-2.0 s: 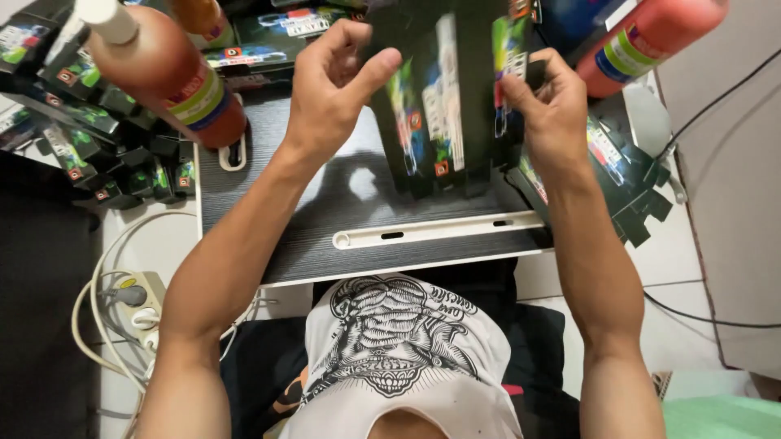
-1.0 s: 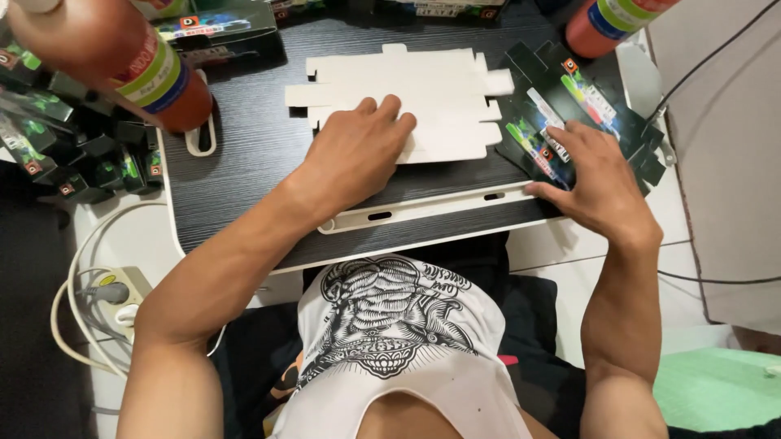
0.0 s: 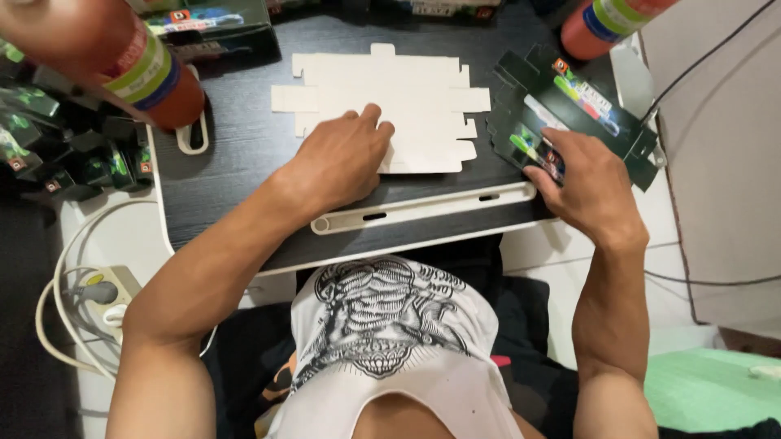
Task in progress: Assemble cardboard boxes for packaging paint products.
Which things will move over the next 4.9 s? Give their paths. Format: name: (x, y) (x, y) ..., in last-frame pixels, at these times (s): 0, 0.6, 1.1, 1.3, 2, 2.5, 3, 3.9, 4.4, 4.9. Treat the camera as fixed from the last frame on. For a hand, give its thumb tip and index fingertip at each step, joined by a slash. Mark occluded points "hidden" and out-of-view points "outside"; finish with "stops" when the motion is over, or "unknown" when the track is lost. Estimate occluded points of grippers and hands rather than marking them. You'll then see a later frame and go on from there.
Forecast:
cardboard box blank, white inside and dark green outside: (382, 112) (369, 103) (364, 101) (364, 102) (365, 102) (362, 100) (364, 100) (357, 104) (363, 103) (371, 113)
left hand: (365, 157)/(377, 145) (369, 170)/(376, 137) (373, 172)/(368, 150) (381, 168)/(374, 151) (382, 166)/(369, 153) (382, 167)/(367, 153) (382, 160)/(374, 153) (386, 171)/(372, 149) (386, 176)/(368, 153) (395, 184)/(367, 158)
right hand: (530, 172)/(544, 130) (413, 157)/(417, 153) (403, 155)/(411, 156) (401, 155)/(409, 155) (488, 158)/(511, 112) (521, 161)/(530, 126) (471, 157)/(483, 119) (412, 140)/(421, 143) (411, 145)/(418, 148) (408, 162)/(409, 165)

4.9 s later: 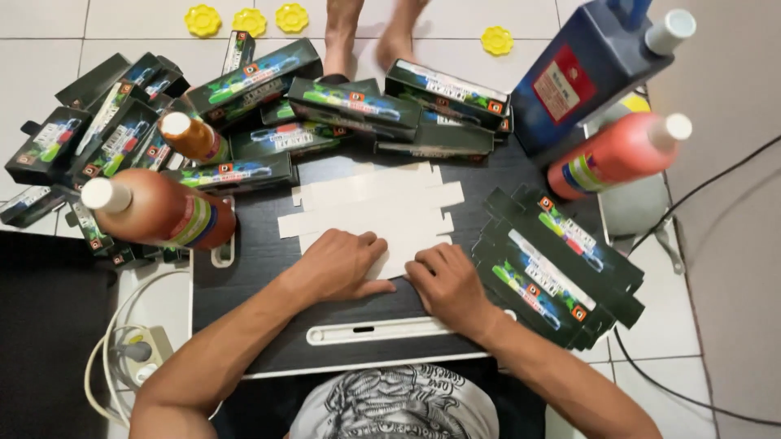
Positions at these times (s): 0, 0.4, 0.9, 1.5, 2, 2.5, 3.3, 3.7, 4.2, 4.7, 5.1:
cardboard box blank, white inside and dark green outside: (372, 222) (378, 229) (375, 225) (371, 221) (359, 208) (352, 216) (343, 227) (341, 227) (344, 227) (346, 235) (349, 238)
left hand: (395, 287)/(371, 258) (394, 292)/(377, 260) (401, 284)/(380, 263) (395, 279)/(375, 256) (383, 265)/(368, 253) (379, 255)/(369, 257) (372, 276)/(369, 272) (372, 273)/(371, 266) (373, 280)/(363, 269) (377, 289)/(348, 267) (372, 312)/(344, 267)
right hand: (405, 269)/(408, 270) (406, 278)/(410, 277) (409, 269)/(418, 271) (402, 270)/(409, 275) (405, 246)/(406, 252) (410, 246)/(408, 252) (400, 249)/(407, 251) (400, 250)/(405, 249) (393, 250)/(401, 244) (400, 256)/(410, 232) (399, 260)/(413, 229)

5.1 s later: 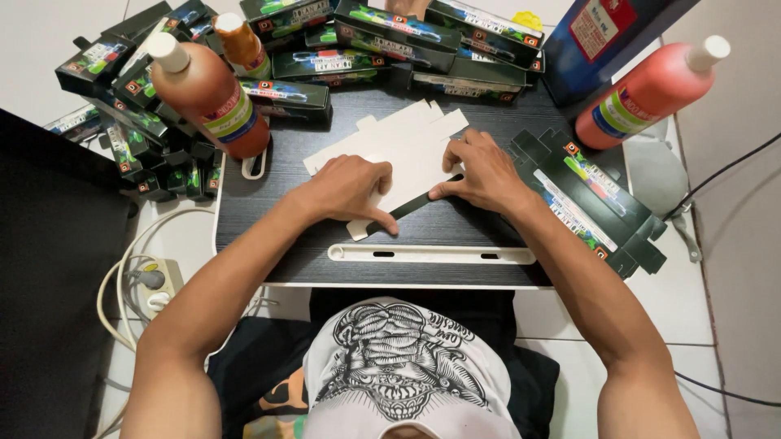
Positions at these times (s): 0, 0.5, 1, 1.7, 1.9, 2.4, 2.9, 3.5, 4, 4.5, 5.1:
left hand: (399, 234)/(379, 193) (380, 239)/(376, 195) (373, 240)/(376, 199) (363, 244)/(361, 203) (366, 243)/(362, 204) (417, 220)/(393, 190) (418, 221)/(394, 188) (384, 233)/(367, 183) (377, 239)/(372, 183) (374, 239)/(373, 183) (410, 214)/(400, 204)
right hand: (431, 197)/(449, 172) (430, 198)/(448, 173) (442, 195)/(452, 167) (443, 192)/(455, 164) (446, 193)/(459, 164) (440, 191)/(458, 165) (451, 186)/(470, 161) (452, 187)/(474, 166) (452, 184)/(473, 165) (450, 184)/(473, 165) (444, 185)/(463, 160)

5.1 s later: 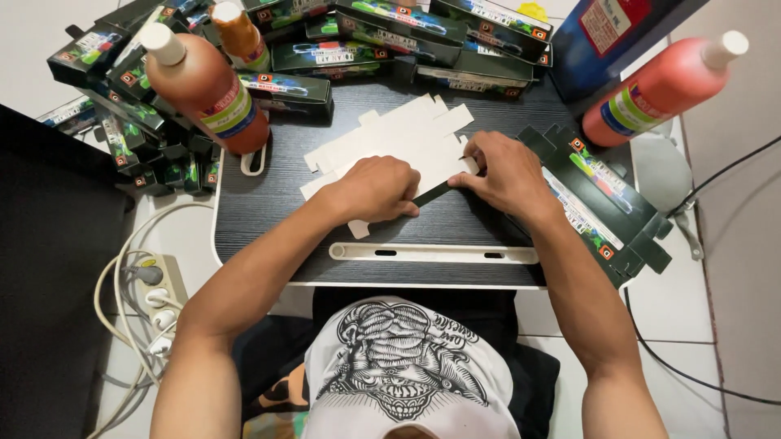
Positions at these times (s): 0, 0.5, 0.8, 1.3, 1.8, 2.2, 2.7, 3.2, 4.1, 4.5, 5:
cardboard box blank, white inside and dark green outside: (390, 162) (395, 154) (393, 153) (393, 158) (394, 169) (400, 168) stops
left hand: (414, 213)/(403, 203) (417, 205)/(410, 181) (412, 197)/(408, 187) (411, 190)/(405, 172) (428, 185)/(407, 172) (423, 193)/(404, 172) (429, 204)/(408, 168) (409, 213)/(397, 164) (382, 231)/(397, 167) (372, 236)/(394, 163) (423, 198)/(394, 154)
right hand: (449, 183)/(469, 158) (450, 178)/(456, 174) (449, 178)/(453, 171) (433, 165)/(441, 136) (426, 170)/(446, 117) (425, 184)/(442, 132) (431, 191)/(444, 144) (435, 191)/(446, 143) (448, 180)/(456, 138) stops

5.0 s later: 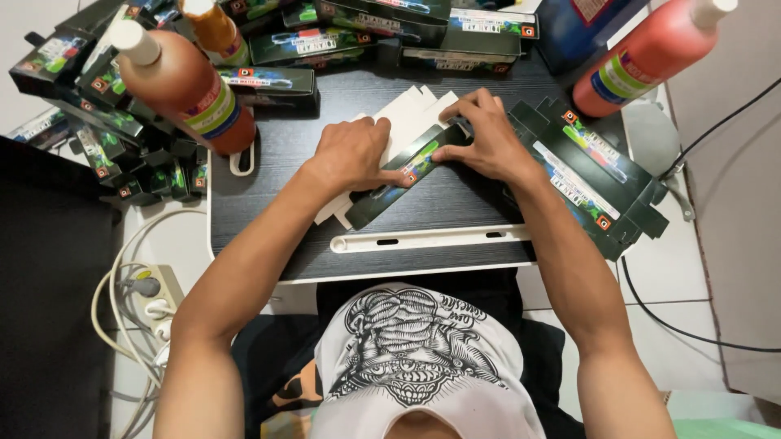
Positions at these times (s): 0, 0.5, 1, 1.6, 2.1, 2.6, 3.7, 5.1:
stack of flat dark green box blanks: (582, 177) (582, 177) (582, 177) (582, 177) (582, 177) (569, 182) (564, 184) (578, 185)
left hand: (410, 186)/(377, 143) (415, 192)/(379, 154) (408, 197)/(417, 145) (410, 205)/(416, 157) (418, 196)/(416, 154) (417, 196)/(415, 156) (416, 195)/(413, 155) (396, 115)/(395, 124)
right hand: (432, 162)/(443, 121) (434, 160)/(444, 123) (430, 161)/(444, 123) (504, 188)/(519, 133) (604, 174)/(663, 142) (585, 189)/(621, 188) (579, 193)/(640, 192) (530, 217)/(555, 170)

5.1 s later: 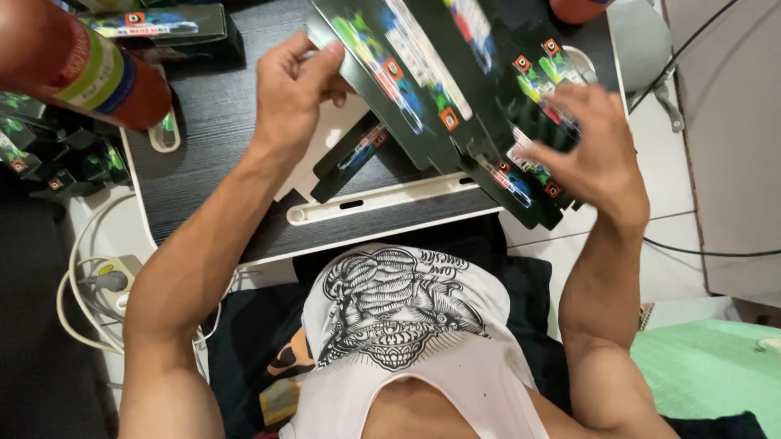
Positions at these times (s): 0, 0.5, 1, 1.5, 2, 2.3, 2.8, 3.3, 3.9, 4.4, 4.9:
small bunch of flat dark green box blanks: (421, 61) (459, 49) (506, 101) (505, 107) (505, 106) (505, 106) (506, 106) (524, 99) (504, 79) outside hidden
left hand: (342, 48)/(343, 60) (373, 49)/(385, 44) (469, 107)/(468, 100) (474, 132)/(472, 103) (472, 133)/(472, 105) (471, 133)/(471, 106) (471, 136)/(470, 109) (469, 137)/(463, 129) (496, 160)/(497, 87) outside outside
right hand: (517, 155)/(543, 94) (532, 175)/(562, 128) (485, 178)/(505, 126) (494, 179)/(505, 129) (495, 179)/(507, 127) (496, 180)/(507, 129) (498, 181)/(510, 130) (528, 155)/(523, 142) (556, 161)/(559, 105) (429, 136)/(440, 120) (401, 129)/(400, 108)

